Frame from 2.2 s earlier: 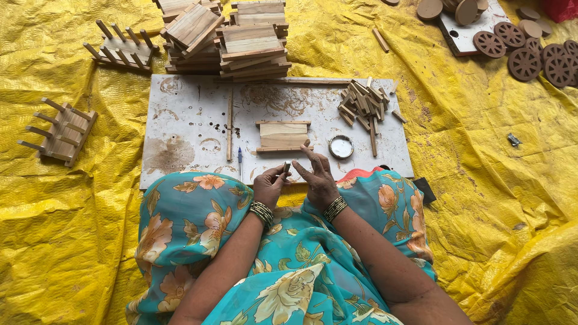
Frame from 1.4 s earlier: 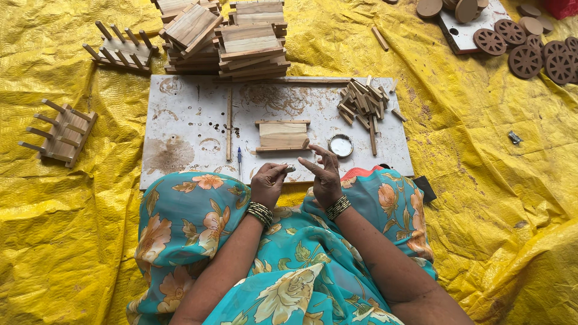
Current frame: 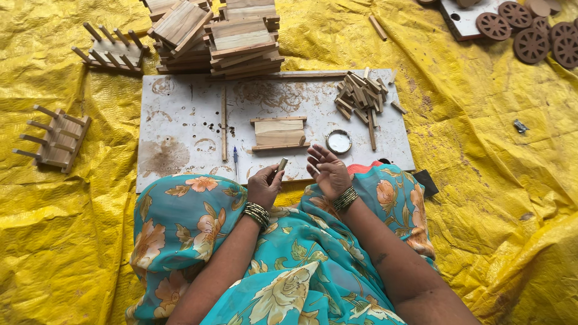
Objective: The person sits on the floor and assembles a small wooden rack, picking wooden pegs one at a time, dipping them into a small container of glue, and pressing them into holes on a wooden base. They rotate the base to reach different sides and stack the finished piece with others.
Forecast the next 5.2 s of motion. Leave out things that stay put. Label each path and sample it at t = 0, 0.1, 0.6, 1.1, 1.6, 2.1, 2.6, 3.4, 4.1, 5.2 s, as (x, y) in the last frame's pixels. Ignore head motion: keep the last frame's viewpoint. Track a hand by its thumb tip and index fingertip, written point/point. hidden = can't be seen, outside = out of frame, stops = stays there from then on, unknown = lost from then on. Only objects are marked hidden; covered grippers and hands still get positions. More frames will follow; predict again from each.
wooden rack base: (279, 134) (279, 134) (279, 134) (279, 134) (281, 140) (282, 142) (284, 139) (289, 137) (285, 135) (290, 139)
small wooden peg: (281, 167) (280, 169) (275, 165) (287, 152) (345, 129) (342, 127) (332, 143) (320, 147) (302, 150) (311, 143)
left hand: (283, 173)/(281, 167) (280, 173)/(277, 168) (278, 166)/(271, 165) (291, 164)/(279, 154) (269, 164)/(270, 126) (274, 164)/(273, 124) (286, 165)/(270, 123) (293, 163)/(274, 121) (296, 153)/(293, 145) (281, 146)/(272, 131)
right hand: (318, 165)/(315, 146) (313, 161)/(314, 141) (290, 165)/(294, 137) (297, 154)/(310, 132) (341, 129)/(368, 110) (337, 131)/(361, 110) (327, 148)/(350, 126) (311, 148)/(331, 134) (297, 155)/(315, 136) (305, 148)/(310, 141)

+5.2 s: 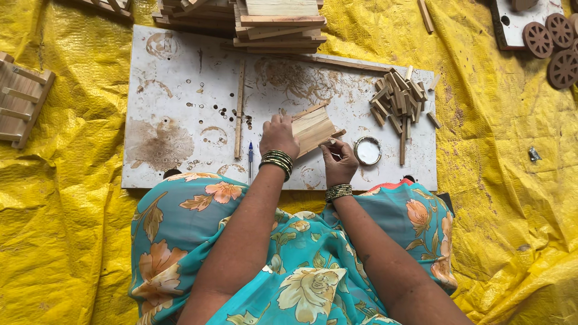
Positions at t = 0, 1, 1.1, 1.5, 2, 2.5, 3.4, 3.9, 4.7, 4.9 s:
left hand: (296, 140)/(288, 120) (301, 161)/(292, 117) (301, 161)/(292, 117) (299, 161)/(291, 118) (299, 161)/(290, 118) (298, 161)/(289, 118) (299, 161)/(290, 118) (296, 161)/(289, 115) (280, 156)/(293, 112) (288, 154)/(292, 116)
right hand: (322, 146)/(329, 139) (324, 143)/(330, 138) (323, 143)/(329, 138) (322, 143)/(328, 139) (321, 143)/(326, 138) (320, 144)/(326, 137) (319, 144)/(327, 131) (340, 154)/(339, 150) (340, 154)/(341, 133) (338, 152)/(339, 133)

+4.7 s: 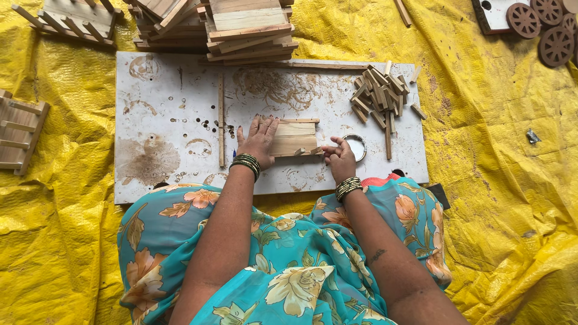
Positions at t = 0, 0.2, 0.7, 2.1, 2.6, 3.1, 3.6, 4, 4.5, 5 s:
left hand: (270, 162)/(279, 118) (278, 159)/(278, 121) (299, 160)/(297, 139) (296, 152)/(294, 150) stops
right hand: (330, 154)/(330, 134) (328, 152)/(328, 133) (320, 151)/(322, 133) (308, 157)/(327, 134) (328, 156)/(336, 136) stops

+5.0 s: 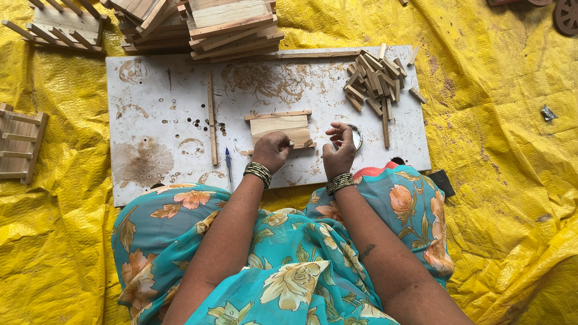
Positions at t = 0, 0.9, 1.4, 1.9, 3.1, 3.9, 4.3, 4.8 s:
left hand: (292, 146)/(290, 143) (293, 147)/(291, 144) (287, 147)/(289, 127) (190, 147)/(174, 126) (209, 173)/(200, 149) (215, 171)/(209, 149) (218, 174)/(218, 153) (229, 174)/(233, 157)
right hand: (329, 146)/(332, 126) (330, 145)/(333, 127) (337, 144)/(340, 126) (401, 138)/(419, 123) (358, 157)/(366, 132) (355, 156)/(364, 131) (422, 139)/(441, 129) (381, 116)/(382, 107)

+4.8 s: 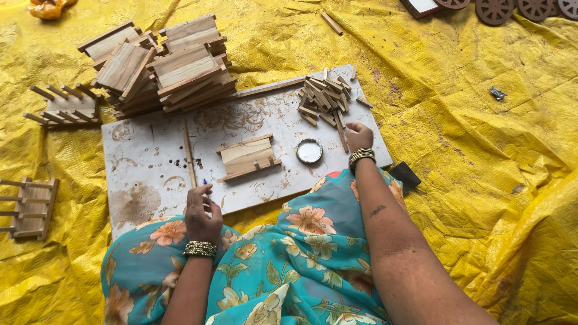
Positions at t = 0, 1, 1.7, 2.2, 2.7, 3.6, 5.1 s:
small wooden peg: hidden (329, 126) (252, 195) (255, 195) (258, 194) (261, 189) (260, 189)
left hand: (210, 202)/(210, 186) (222, 200)/(222, 184) (253, 201)/(252, 194) (257, 200)/(255, 193) (259, 200)/(258, 192) (263, 193)/(262, 186) (262, 193)/(263, 184)
right hand: (345, 128)/(344, 120) (333, 125)/(340, 116) (318, 163)/(307, 146) (328, 157)/(322, 138) (328, 160)/(317, 144) (289, 192)/(273, 183) (291, 194)/(261, 176)

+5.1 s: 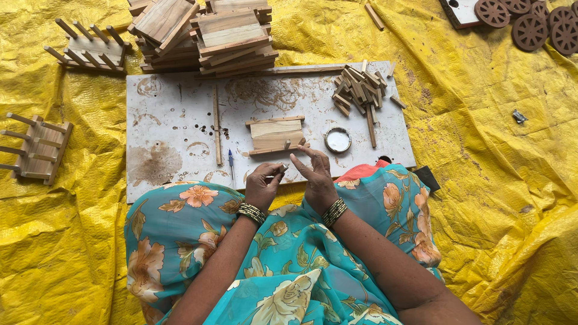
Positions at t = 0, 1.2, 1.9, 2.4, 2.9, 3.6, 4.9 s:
small wooden peg: (281, 170) (280, 168) (278, 171) (277, 169) (277, 167) (277, 162) (254, 160)
left hand: (282, 174)/(285, 165) (285, 175)/(277, 174) (283, 174)/(274, 173) (284, 173)/(273, 174) (281, 170)/(273, 162) (277, 168)/(275, 162) (262, 159)/(256, 157)
right hand: (313, 179)/(290, 156) (311, 174)/(291, 161) (304, 180)/(278, 175) (302, 179)/(281, 167) (310, 174)/(290, 161) (310, 172)/(290, 167) (312, 151)/(312, 139)

